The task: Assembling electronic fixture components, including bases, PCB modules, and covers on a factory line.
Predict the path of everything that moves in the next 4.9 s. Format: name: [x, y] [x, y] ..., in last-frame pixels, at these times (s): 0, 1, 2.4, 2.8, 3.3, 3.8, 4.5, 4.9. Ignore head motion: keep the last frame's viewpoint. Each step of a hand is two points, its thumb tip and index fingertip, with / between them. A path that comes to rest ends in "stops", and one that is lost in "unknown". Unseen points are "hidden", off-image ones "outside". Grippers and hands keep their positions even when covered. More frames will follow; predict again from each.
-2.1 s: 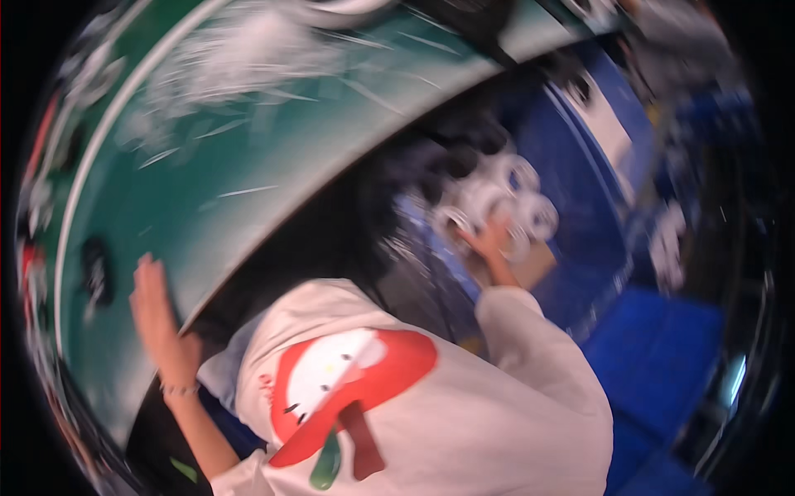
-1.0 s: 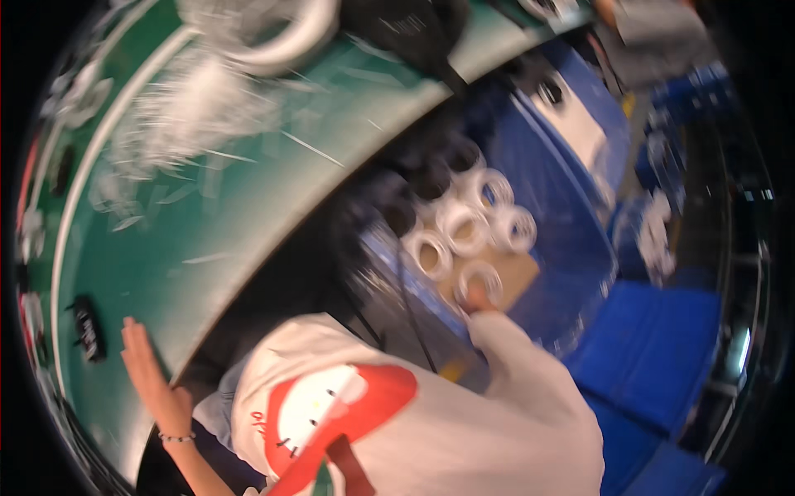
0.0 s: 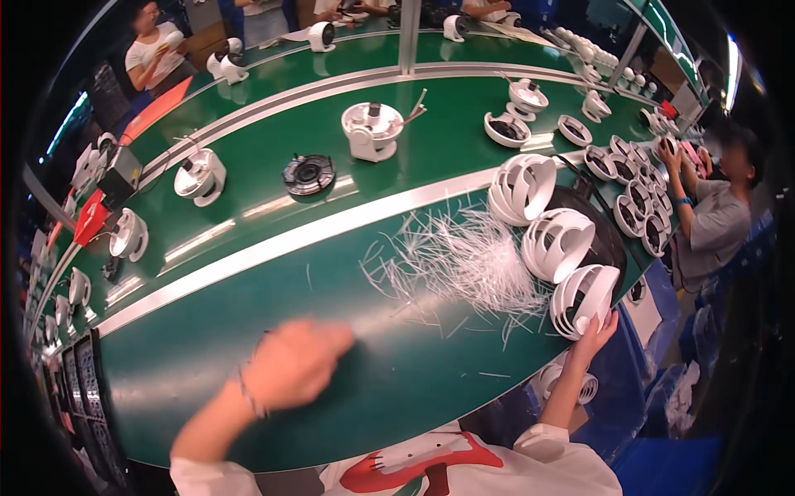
stack of white plastic rings: [584, 301] [580, 303] hidden hidden hidden hidden [316, 445] [316, 445]
black disc with circuit board: [308, 175] [222, 249] [200, 325] [211, 322] [177, 341] [158, 376] [122, 390] [123, 395]
white plastic ring cover: hidden hidden [312, 274] [283, 281] [192, 298] [161, 362] [140, 386] [141, 392]
left hand: [325, 366]/[345, 340] [206, 246]/[215, 227] [209, 337]/[191, 304] [211, 323]/[205, 305] [204, 360]/[182, 329] [148, 355]/[167, 338] [129, 376]/[133, 353] [126, 376]/[138, 357]
right hand: [598, 313]/[612, 309] [561, 310]/[573, 308] [329, 267]/[319, 229] [309, 318]/[268, 245] [190, 328]/[197, 258] [178, 398]/[149, 319] [163, 415]/[112, 360] [161, 420]/[109, 365]

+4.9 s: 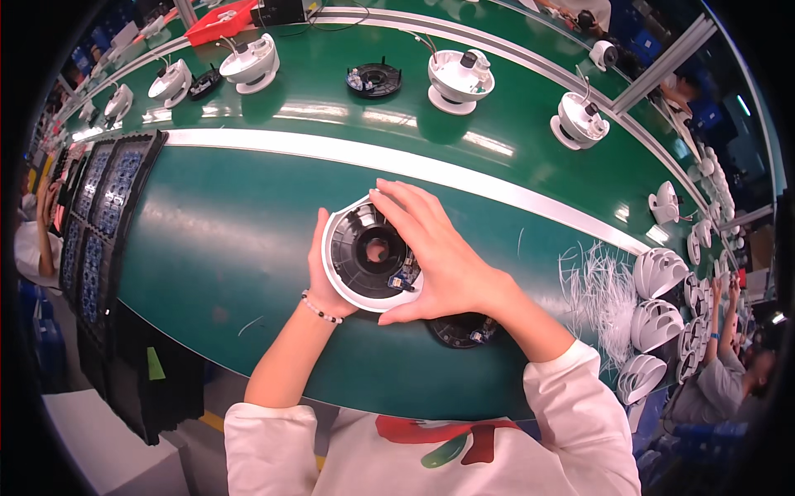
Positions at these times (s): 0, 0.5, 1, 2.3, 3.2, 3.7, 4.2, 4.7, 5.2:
black disc with circuit board: [375, 252] [359, 240] [312, 231] [167, 209] [152, 241] [164, 223] [259, 114] [319, 56] [319, 56]
white plastic ring cover: [373, 254] [358, 242] [310, 205] [166, 210] [152, 239] [164, 218] [259, 114] [318, 55] [318, 55]
black disc with circuit board: [374, 81] [374, 81] [374, 81] [374, 81] [374, 81] [374, 81] [374, 81] [374, 81] [410, 85]
left hand: [321, 209]/[381, 203] [304, 204]/[369, 197] [280, 214]/[330, 191] [188, 195]/[262, 171] [216, 197]/[245, 188] [222, 194]/[243, 195] [243, 111]/[262, 124] [366, 85]/[370, 47] [405, 80]/[402, 62]
right hand: [392, 310]/[378, 191] [387, 310]/[373, 176] [344, 282]/[392, 161] [262, 286]/[229, 160] [256, 282]/[220, 214] [245, 264]/[221, 251] [303, 272]/[286, 217] [443, 351]/[466, 332] [594, 416]/[612, 412]

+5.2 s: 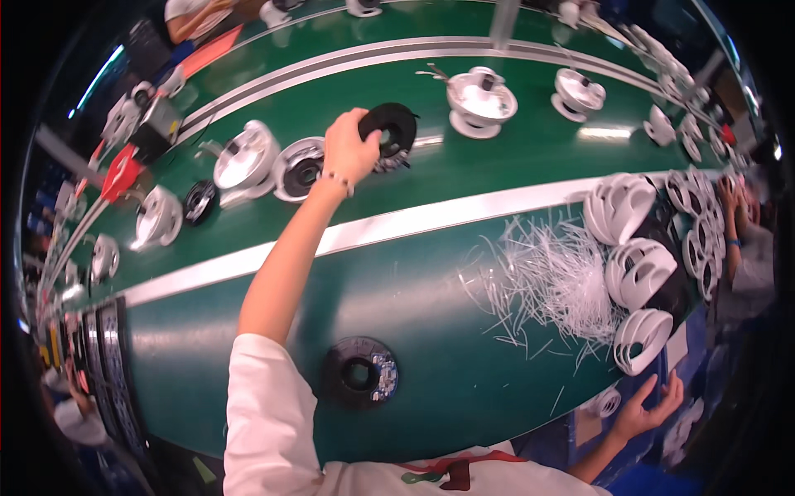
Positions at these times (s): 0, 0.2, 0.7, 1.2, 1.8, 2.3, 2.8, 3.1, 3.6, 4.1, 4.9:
stack of white plastic rings: [642, 341] [643, 345] [646, 339] [644, 335] [590, 374] stops
black disc with circuit board: [388, 136] [336, 221] [271, 284] [268, 290] [258, 287] [238, 296] [246, 278] [222, 274] [233, 308] [208, 298] [239, 312]
white plastic ring cover: hidden hidden hidden hidden [708, 280] [337, 296] [334, 292] [295, 279] [226, 304] [203, 304] [236, 317]
left hand: [381, 135]/[369, 117] [320, 221]/[314, 205] [257, 289]/[250, 278] [252, 294]/[246, 282] [244, 293]/[237, 280] [214, 291]/[221, 281] [240, 292]/[227, 269] [235, 293]/[197, 268] [190, 283]/[232, 263] [188, 288]/[206, 259] [181, 275]/[231, 255]
right hand: [659, 381]/[673, 373] [636, 350]/[646, 344] [669, 313]/[669, 313] [666, 303]/[659, 310] [682, 346]/[693, 332] [345, 282]/[375, 268] [343, 329]/[337, 223] [297, 316]/[304, 215] [231, 355]/[228, 233] [215, 358]/[190, 262] [265, 365]/[207, 272]

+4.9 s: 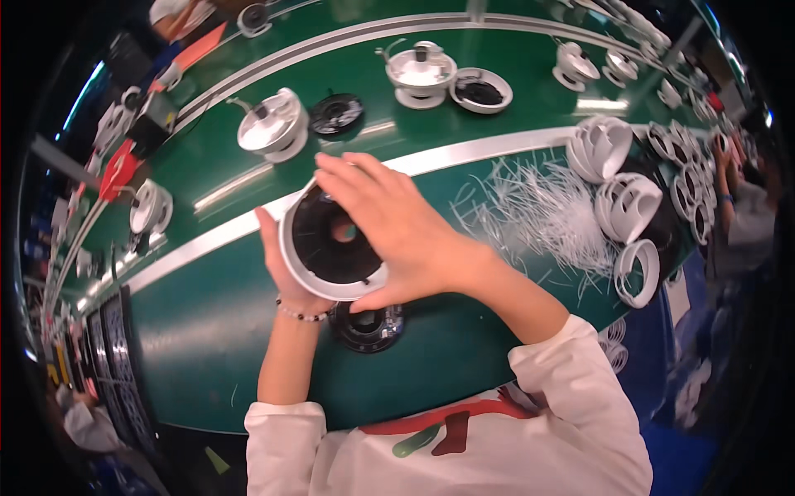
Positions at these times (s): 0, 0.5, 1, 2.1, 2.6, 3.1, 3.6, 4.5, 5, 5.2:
black disc with circuit board: [340, 233] [333, 247] [320, 256] [259, 170] stops
white plastic ring cover: [337, 239] [333, 251] [318, 259] [259, 170] stops
black disc with circuit board: [335, 115] [335, 115] [335, 115] [335, 115] [437, 104] [271, 231] [249, 267] [206, 243] [174, 252] [186, 260]
white plastic ring cover: hidden hidden hidden hidden hidden [682, 282] [373, 257] [319, 265] [285, 248] [235, 242]
left hand: [254, 214]/[321, 184] [272, 228]/[325, 195] [241, 216]/[315, 202] [392, 131]/[405, 102] [444, 148]/[436, 130] [301, 260]/[290, 235] [261, 251]/[238, 233] [210, 233]/[205, 222] [189, 244]/[180, 229] [223, 254]/[203, 235]
right hand: [362, 295]/[327, 177] [364, 303]/[312, 184] [353, 305]/[283, 197] [656, 281]/[661, 287] [622, 264]/[627, 268] [669, 290]/[670, 285] [406, 276]/[417, 258] [338, 310]/[338, 298] [287, 290]/[292, 190] [230, 294]/[265, 179]

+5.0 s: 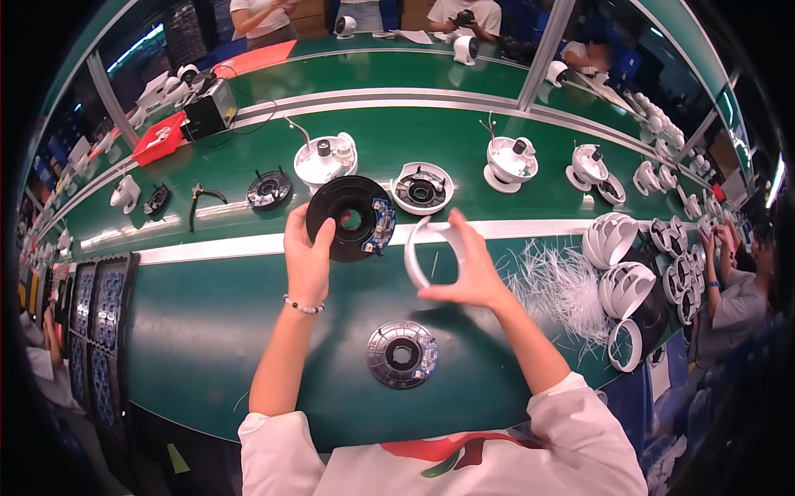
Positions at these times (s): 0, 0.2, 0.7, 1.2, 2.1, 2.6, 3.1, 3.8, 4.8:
black disc with circuit board: [350, 218] [377, 233] [384, 256] [378, 266] [358, 259] [337, 251] [263, 170] [294, 151] [329, 143]
white plastic ring cover: [435, 257] [414, 235] [390, 253] [379, 267] [359, 264] [342, 257] [243, 165] [290, 145] [329, 143]
left hand: [332, 220]/[320, 202] [370, 243]/[350, 218] [341, 228]/[381, 219] [321, 232]/[376, 229] [322, 245]/[368, 223] [309, 237]/[352, 215] [247, 172]/[263, 166] [275, 150]/[277, 159] [181, 201]/[180, 204]
right hand: [424, 294]/[454, 211] [400, 279]/[451, 194] [379, 313]/[421, 205] [381, 321]/[387, 219] [354, 318]/[385, 209] [344, 311]/[364, 202] [403, 341]/[421, 292] [423, 334]/[442, 295] [447, 328]/[470, 295]

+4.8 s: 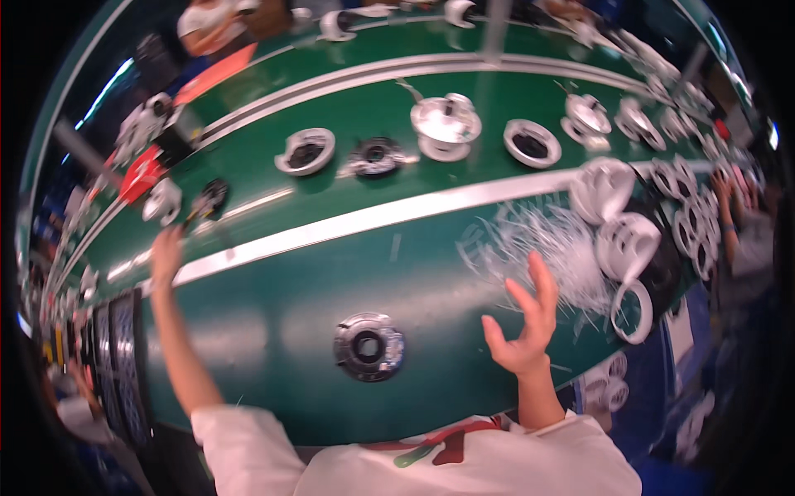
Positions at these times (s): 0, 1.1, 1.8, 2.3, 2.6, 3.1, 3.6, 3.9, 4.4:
black and yellow cutting pliers: [189, 221] [197, 333] stops
black disc with circuit board: [376, 157] [417, 154] [316, 190] [277, 198] [292, 198] [341, 219] [332, 242] [338, 247] [380, 196]
white plastic ring cover: [631, 311] [631, 314] [592, 328] [403, 269] [407, 276] [352, 216] [333, 243] [336, 247] [380, 195]
left hand: [177, 229]/[177, 232] [402, 145]/[401, 136] [299, 195]/[302, 178] [267, 212]/[266, 192] [279, 212]/[279, 192] [319, 234]/[327, 204] [271, 219]/[324, 201] [267, 220]/[328, 205] [337, 175]/[374, 177]
right hand: [488, 316]/[510, 281] [605, 339]/[621, 326] [591, 352]/[615, 352] [357, 279]/[384, 278] [390, 323]/[401, 240] [328, 271]/[374, 163] [324, 298]/[327, 190] [339, 301]/[325, 188] [390, 272]/[429, 194]

